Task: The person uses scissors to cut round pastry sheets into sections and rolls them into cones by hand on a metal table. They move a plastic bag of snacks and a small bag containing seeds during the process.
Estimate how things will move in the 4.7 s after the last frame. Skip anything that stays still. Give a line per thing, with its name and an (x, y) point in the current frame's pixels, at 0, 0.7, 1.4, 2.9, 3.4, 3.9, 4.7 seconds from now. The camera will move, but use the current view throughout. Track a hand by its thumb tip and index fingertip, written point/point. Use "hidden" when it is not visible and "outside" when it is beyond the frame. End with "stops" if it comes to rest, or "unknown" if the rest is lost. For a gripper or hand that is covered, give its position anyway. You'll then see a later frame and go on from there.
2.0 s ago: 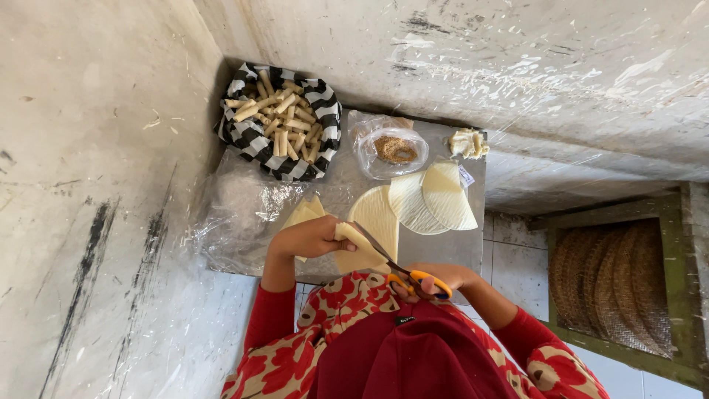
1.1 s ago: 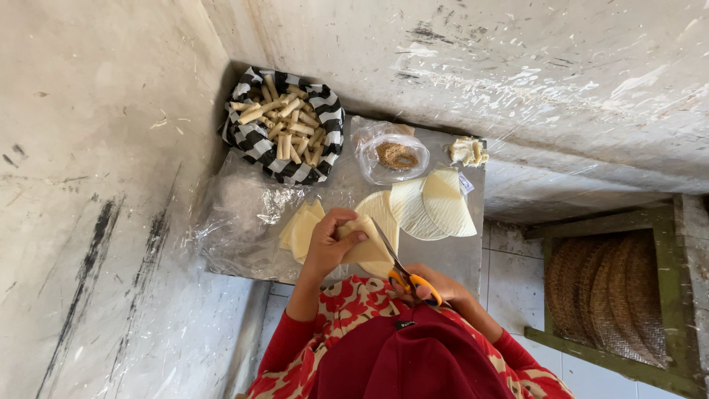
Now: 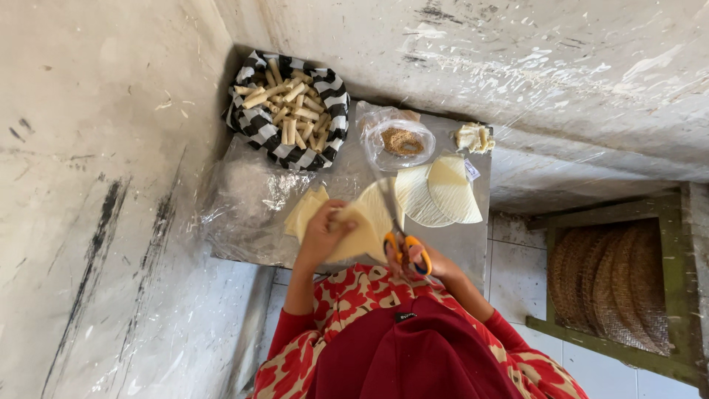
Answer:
orange-handled scissors: (399, 235) (439, 236) (467, 241) (402, 236) (459, 246) (446, 275) (415, 271)
wedge of pastry sheets: (352, 235) (307, 218) stops
half-round pastry sheets: (377, 211) (374, 224) (398, 251) (397, 248) (409, 241) (446, 242) (403, 250)
left hand: (354, 222)/(349, 208) (379, 270)/(386, 248) (387, 273)/(396, 270) (371, 238)/(361, 225) (380, 238)/(373, 229) (381, 232)/(372, 225) (358, 241)/(346, 236)
right hand: (421, 254)/(394, 256) (438, 241)/(427, 252) (466, 245)/(448, 254) (404, 247)/(412, 236) (454, 258)/(448, 257) (454, 299)/(442, 288) (423, 291)/(425, 285)

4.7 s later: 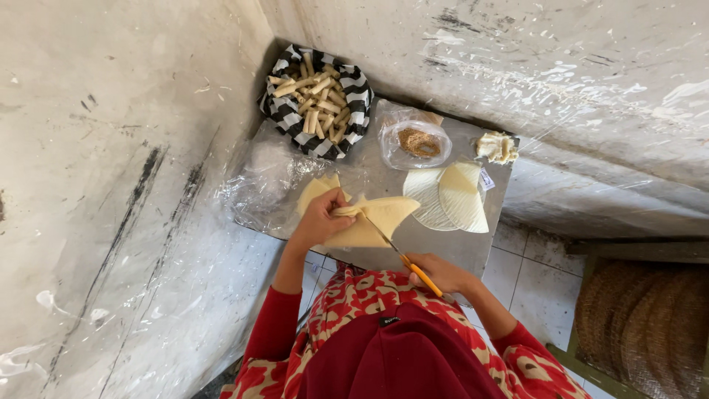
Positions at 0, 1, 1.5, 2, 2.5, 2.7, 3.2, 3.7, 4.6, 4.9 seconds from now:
orange-handled scissors: (403, 257) (329, 228) (326, 227) (345, 226) (339, 259) (342, 260) (343, 248) (333, 250) (333, 241) (336, 244)
half-round pastry sheets: (371, 221) (310, 205) (312, 209) (310, 203) (301, 171) (307, 168) (312, 183) (305, 187) (323, 194) (323, 199)
left hand: (352, 220)/(341, 213) (296, 208)/(292, 206) (299, 213)/(296, 211) (293, 206)/(278, 182) (294, 184)/(299, 177) (305, 181)/(311, 175) (298, 189)/(302, 177) (296, 192)/(295, 179) (308, 196)/(306, 182) (309, 197)/(308, 186)
right hand: (407, 276)/(412, 272) (334, 231)/(354, 249) (330, 232)/(347, 247) (355, 238)/(354, 241) (371, 278)/(350, 275) (365, 275)/(348, 273) (356, 256)/(346, 264) (364, 270)/(359, 273) (364, 265)/(351, 260) (361, 267)/(354, 262)

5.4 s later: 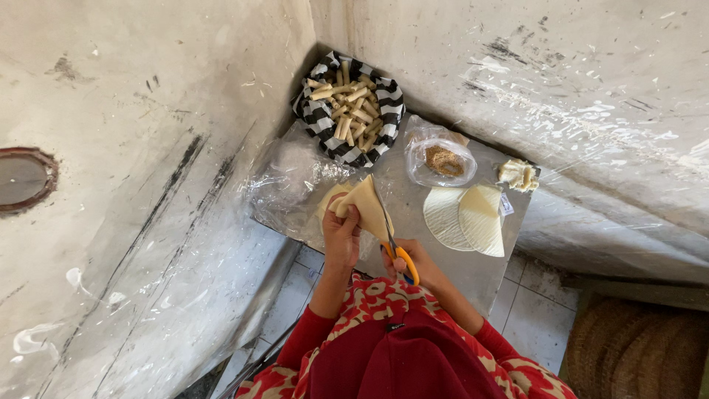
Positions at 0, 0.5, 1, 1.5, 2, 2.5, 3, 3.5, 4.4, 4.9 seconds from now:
orange-handled scissors: (393, 244) (385, 233) (435, 237) (443, 277) stops
half-round pastry sheets: (367, 208) (359, 208) (349, 214) (344, 218) stops
round pastry sheets: (465, 219) (465, 219) (465, 219) (465, 219) (471, 216) (469, 215) (483, 253) (479, 250) (465, 247) (465, 244)
left hand: (350, 205)/(352, 197) (343, 207)/(342, 199) (347, 216)/(330, 199) (430, 203)/(424, 197) (432, 209)/(425, 201) (445, 231)/(446, 228) (481, 256)/(486, 224) (485, 218)/(494, 215) (428, 251)/(435, 250) (426, 241)/(434, 239)
right hand: (401, 264)/(391, 265) (395, 232)/(383, 254) (442, 243)/(431, 255) (458, 293)/(470, 284) (473, 249)/(479, 242) (484, 239)/(484, 236) (513, 244)/(514, 240) (527, 245)/(533, 240) (456, 284)/(461, 279) (450, 286)/(459, 271)

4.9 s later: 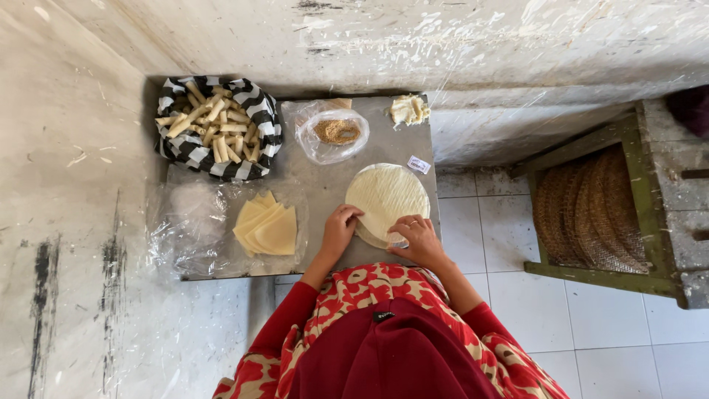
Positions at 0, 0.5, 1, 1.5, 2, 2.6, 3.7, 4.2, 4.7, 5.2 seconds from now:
orange-handled scissors: (391, 238) (391, 238) (391, 238) (391, 238) (391, 238) (391, 238) (391, 238) (391, 234) (417, 250) (415, 247)
round pastry sheets: (388, 204) (388, 206) (390, 205) (390, 205) (389, 203) (387, 193) (390, 181) (396, 181) stops
left hand: (355, 218)/(360, 213) (359, 217)/(362, 212) (356, 222)/(361, 216) (357, 240)/(366, 225) (375, 242)/(369, 227) (378, 212)/(370, 209) (382, 174)/(375, 155) (382, 172)/(367, 159) (385, 176)/(372, 169) (381, 172)/(370, 171)
right hand: (392, 249)/(393, 232) (398, 237)/(400, 236) (397, 243)/(398, 240) (393, 254)/(396, 240) (393, 243)/(396, 238) (401, 215)/(404, 210) (397, 170)/(404, 167) (406, 241)/(404, 229) (420, 259)/(423, 265) (423, 248)/(410, 266)

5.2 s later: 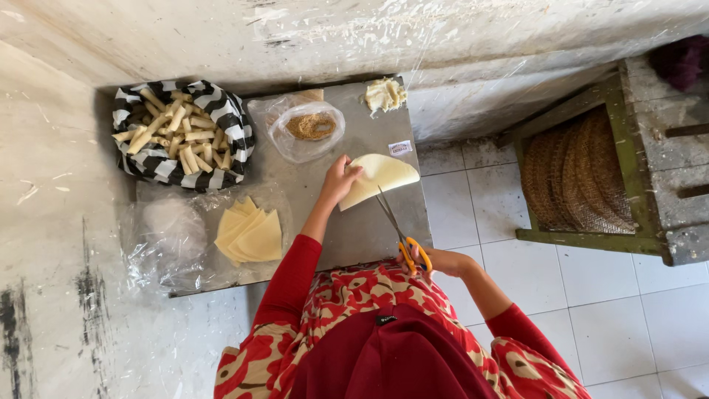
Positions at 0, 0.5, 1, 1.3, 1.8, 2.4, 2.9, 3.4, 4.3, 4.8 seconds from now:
orange-handled scissors: (403, 239) (389, 233) (387, 232) (386, 233) (388, 223) (388, 224) (370, 212) (369, 207) (352, 239) (335, 231)
round pastry sheets: (379, 177) (371, 178) (366, 177) (364, 177) (364, 175) stops
wedge of pastry sheets: hidden hidden hidden hidden hidden hidden hidden (331, 200) (280, 175) (275, 192)
left hand: (362, 167)/(351, 167) (350, 176)/(339, 177) (350, 183)/(334, 171) (347, 189)/(331, 171) (347, 189)/(332, 171) (341, 191)/(333, 182) (334, 187)/(335, 186) (335, 191)/(337, 190) (272, 178)/(275, 172) (260, 199)/(261, 192)
right hand: (409, 245)/(398, 261) (394, 237)/(389, 255) (388, 238)/(393, 251) (384, 238)/(391, 252) (385, 231)/(391, 240) (390, 229)/(398, 242) (371, 211)/(377, 232) (366, 212)/(380, 225) (355, 257)/(354, 261) (355, 246)/(335, 258)

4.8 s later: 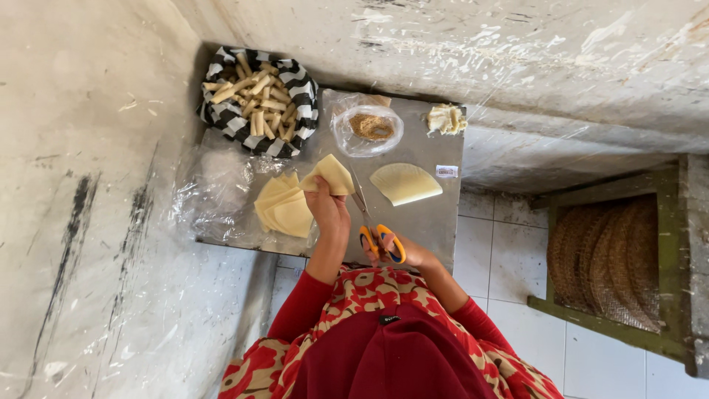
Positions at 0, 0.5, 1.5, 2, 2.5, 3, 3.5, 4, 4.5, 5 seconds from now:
orange-handled scissors: (371, 226) (355, 227) (454, 238) (473, 246) (467, 247) (467, 227) (476, 227) (478, 230) (483, 215) (476, 206)
round pastry sheets: (405, 183) (405, 183) (413, 179) (437, 201) (436, 210) (438, 210) (441, 214) (448, 219) (450, 217) (439, 212)
wedge of pastry sheets: (330, 175) (319, 190) (296, 202) stops
left hand: (315, 177)/(317, 172) (304, 190)/(305, 187) (386, 177)/(379, 169) (431, 230)/(432, 229) (421, 220)/(416, 216) (431, 224)/(427, 217) (447, 226)/(444, 216) (451, 222)/(450, 194) (455, 220)/(452, 191) (440, 240)/(446, 220)
right hand: (393, 238)/(368, 248) (380, 239)/(355, 251) (453, 242)/(438, 253) (471, 251)/(456, 259) (462, 249)/(452, 261) (449, 234)/(467, 242) (455, 234)/(473, 243) (457, 235)/(472, 243) (465, 220)/(474, 219) (458, 218)/(464, 218)

